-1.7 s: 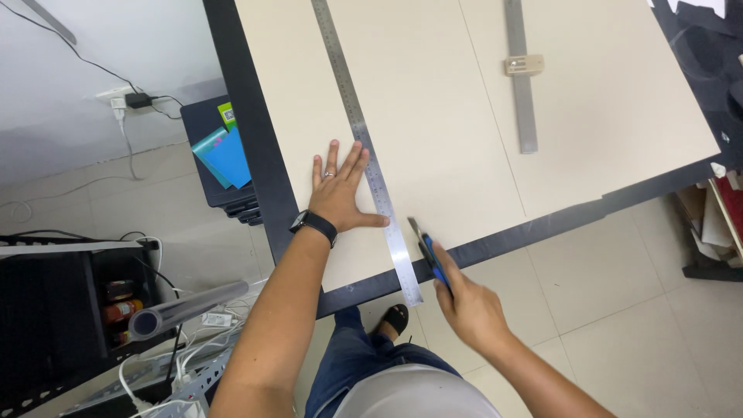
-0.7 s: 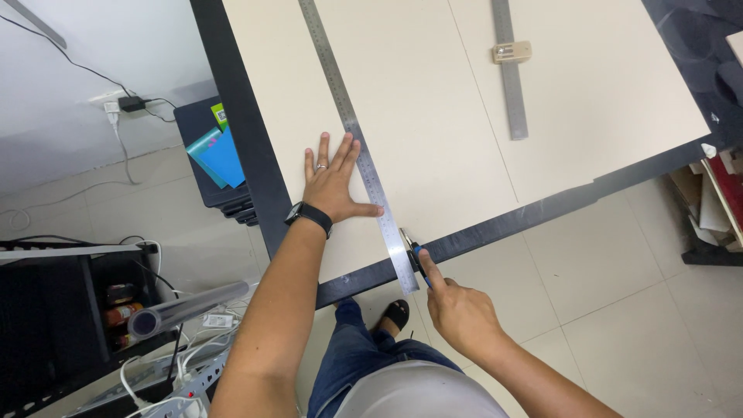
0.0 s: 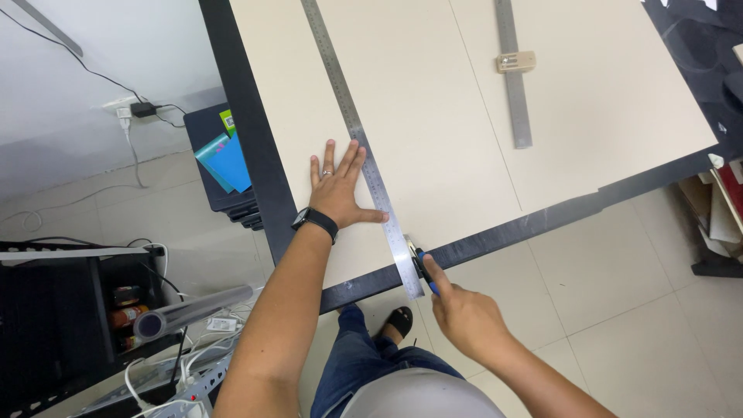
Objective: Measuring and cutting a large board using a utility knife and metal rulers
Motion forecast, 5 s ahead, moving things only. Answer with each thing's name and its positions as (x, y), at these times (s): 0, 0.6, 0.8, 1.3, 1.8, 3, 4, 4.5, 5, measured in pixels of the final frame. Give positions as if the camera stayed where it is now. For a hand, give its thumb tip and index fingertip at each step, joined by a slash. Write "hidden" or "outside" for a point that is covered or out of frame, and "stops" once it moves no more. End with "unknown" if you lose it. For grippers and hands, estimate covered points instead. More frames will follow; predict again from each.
blue and black utility knife: (424, 267) (382, 139) (369, 131) (364, 123) (367, 122) (413, 254) (366, 128) (405, 221) (432, 280)
right hand: (437, 299)/(430, 257) (390, 165)/(388, 132) (381, 155)/(375, 127) (377, 158)/(371, 127) (381, 149)/(374, 123) (428, 296)/(421, 255) (378, 154)/(370, 123) (423, 259)/(413, 221) (452, 315)/(436, 272)

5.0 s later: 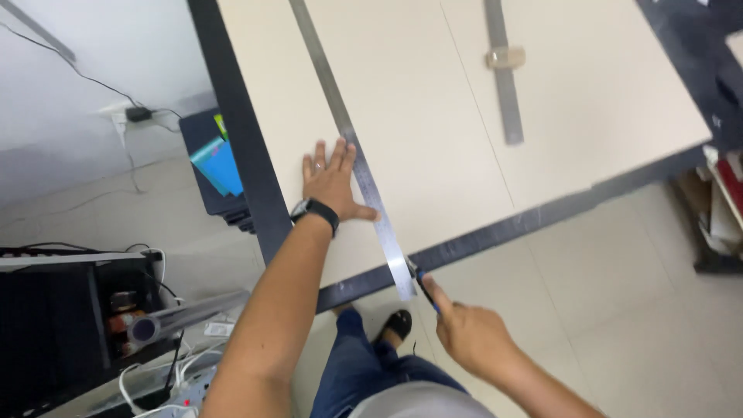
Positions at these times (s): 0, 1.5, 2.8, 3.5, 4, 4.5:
blue and black utility knife: (424, 284) (374, 172) (363, 134) (415, 272) (433, 230) (359, 129)
right hand: (444, 321)/(428, 276) (385, 207)/(381, 173) (372, 159)/(367, 129) (431, 307)/(421, 266) (444, 261)/(436, 224) (371, 152)/(365, 123)

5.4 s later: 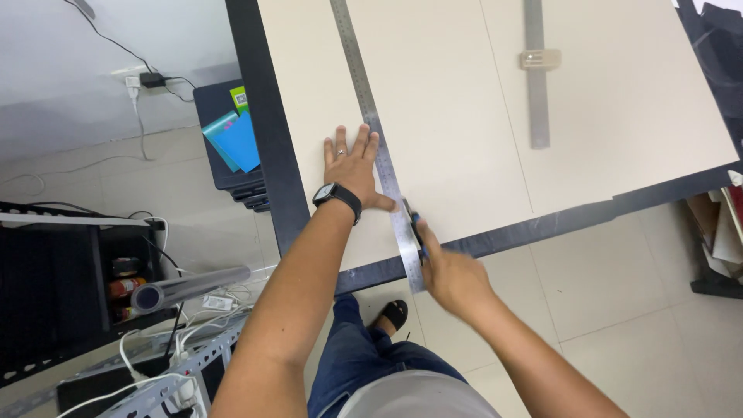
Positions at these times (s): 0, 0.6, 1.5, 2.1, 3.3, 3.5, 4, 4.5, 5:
blue and black utility knife: (416, 228) (449, 236) (392, 152) (465, 276) (545, 195) (592, 134) (654, 124) (692, 126) (694, 126)
long steel ruler: (375, 130) (374, 127) (373, 127) (373, 127) (443, 89) (443, 89) (443, 89) (451, 55) (495, 60)
short steel ruler with wooden stop: (536, 64) (536, 64) (536, 64) (536, 64) (536, 64) (545, 64) (568, 91) (632, 73) (632, 72)
beige board strip: hidden hidden hidden hidden (369, 7) (456, 30) (572, 43) (620, 11) (620, 11)
left hand: (396, 207)/(375, 135) (396, 209)/(374, 137) (393, 208)/(373, 135) (396, 211)/(373, 135) (306, 84)/(299, 51) (370, 86)/(357, 50) (496, 78)/(474, 57) (462, 92)/(440, 61) (526, 81)/(485, 61)
right hand: (428, 265)/(423, 227) (463, 267)/(449, 227) (408, 179)/(400, 151) (463, 301)/(480, 253) (510, 208)/(520, 207) (540, 152)/(571, 157) (606, 156)/(630, 145) (645, 139)/(662, 138) (646, 144)/(667, 139)

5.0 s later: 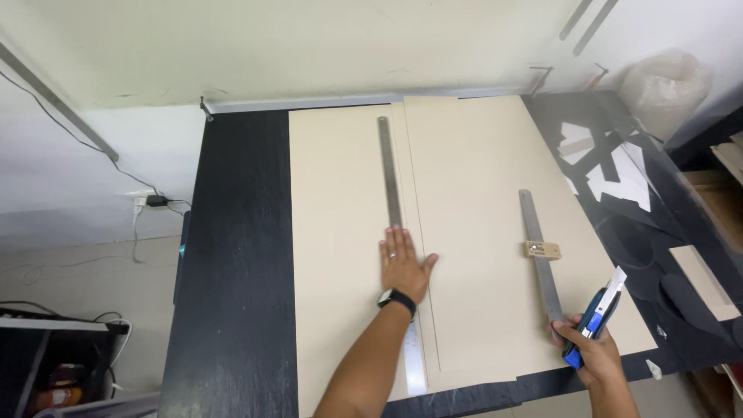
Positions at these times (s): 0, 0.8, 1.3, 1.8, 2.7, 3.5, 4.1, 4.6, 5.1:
blue and black utility knife: (597, 313) (508, 304) (457, 309) (375, 313) (369, 321) (331, 282) (306, 231) (313, 236) (319, 244)
long steel ruler: (396, 238) (355, 237) stops
short steel ruler with wooden stop: (540, 252) (437, 257) (399, 275) (323, 273) (306, 280) (262, 256) (236, 226) (246, 225) (251, 224)
large beige board: (493, 232) (485, 237) (481, 232) (404, 244) (386, 239) (380, 237) (365, 220) (359, 220) (358, 213)
left hand: (435, 253)/(405, 230) (327, 247)/(290, 239) (299, 251)/(297, 248) (209, 264)/(210, 253) (217, 271)/(212, 257) (209, 277)/(206, 262) (214, 258)/(197, 240) (213, 252)/(183, 233) (196, 211)/(195, 206)
right hand: (557, 324)/(577, 322) (477, 336)/(491, 319) (435, 346)/(450, 333) (360, 337)/(377, 342) (354, 343)/(370, 341) (320, 300)/(335, 295) (299, 250)/(313, 241) (308, 257)/(323, 244) (312, 261)/(328, 250)

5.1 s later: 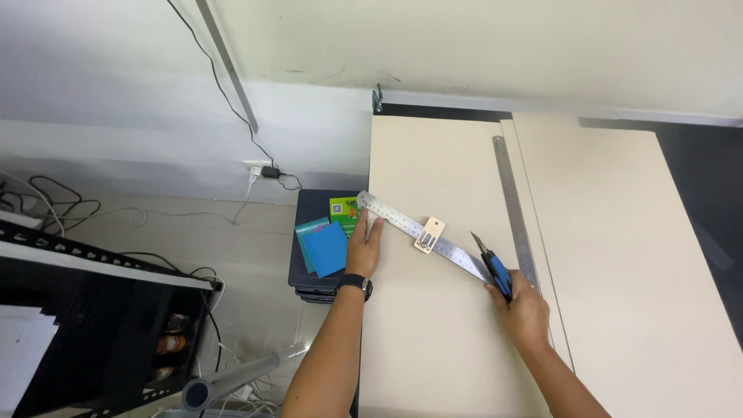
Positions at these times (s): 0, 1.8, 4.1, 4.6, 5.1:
blue and black utility knife: (496, 269) hidden hidden hidden (686, 317)
short steel ruler with wooden stop: (428, 237) (391, 200) stops
large beige board: (604, 265) (623, 278) (495, 291) (500, 284) (506, 282)
left hand: (380, 217)/(364, 205) outside/(348, 365) (368, 343)/(357, 313) (373, 348)/(358, 312) (334, 264)/(324, 236)

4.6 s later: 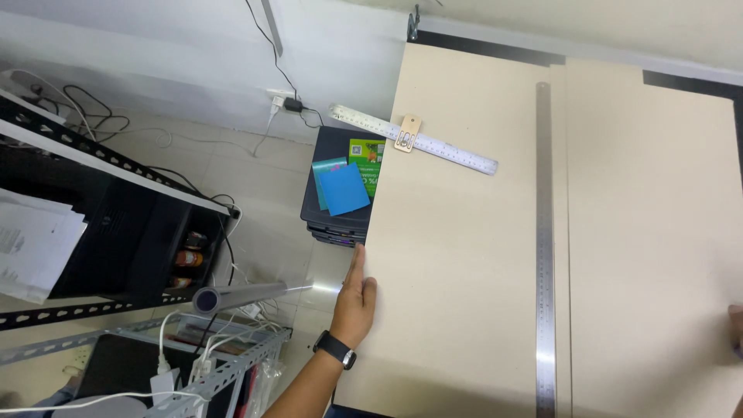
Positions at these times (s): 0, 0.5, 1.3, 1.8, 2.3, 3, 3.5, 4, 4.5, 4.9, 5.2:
blue and black utility knife: hidden (707, 302) (704, 273) hidden hidden (500, 135) (491, 115) (490, 116) (484, 110) (474, 107) (476, 105)
short steel ruler with wooden stop: (410, 136) (410, 136) (410, 137) (402, 129) (389, 79) stops
large beige board: (511, 244) (477, 188) stops
left hand: (370, 282)/(360, 247) (340, 194)/(334, 165) (422, 158)/(401, 104) (413, 148)/(395, 104) (404, 94)/(377, 79) (411, 85)/(374, 79) (414, 84)/(380, 74) (419, 81)/(374, 53) (421, 84)/(376, 42) stops

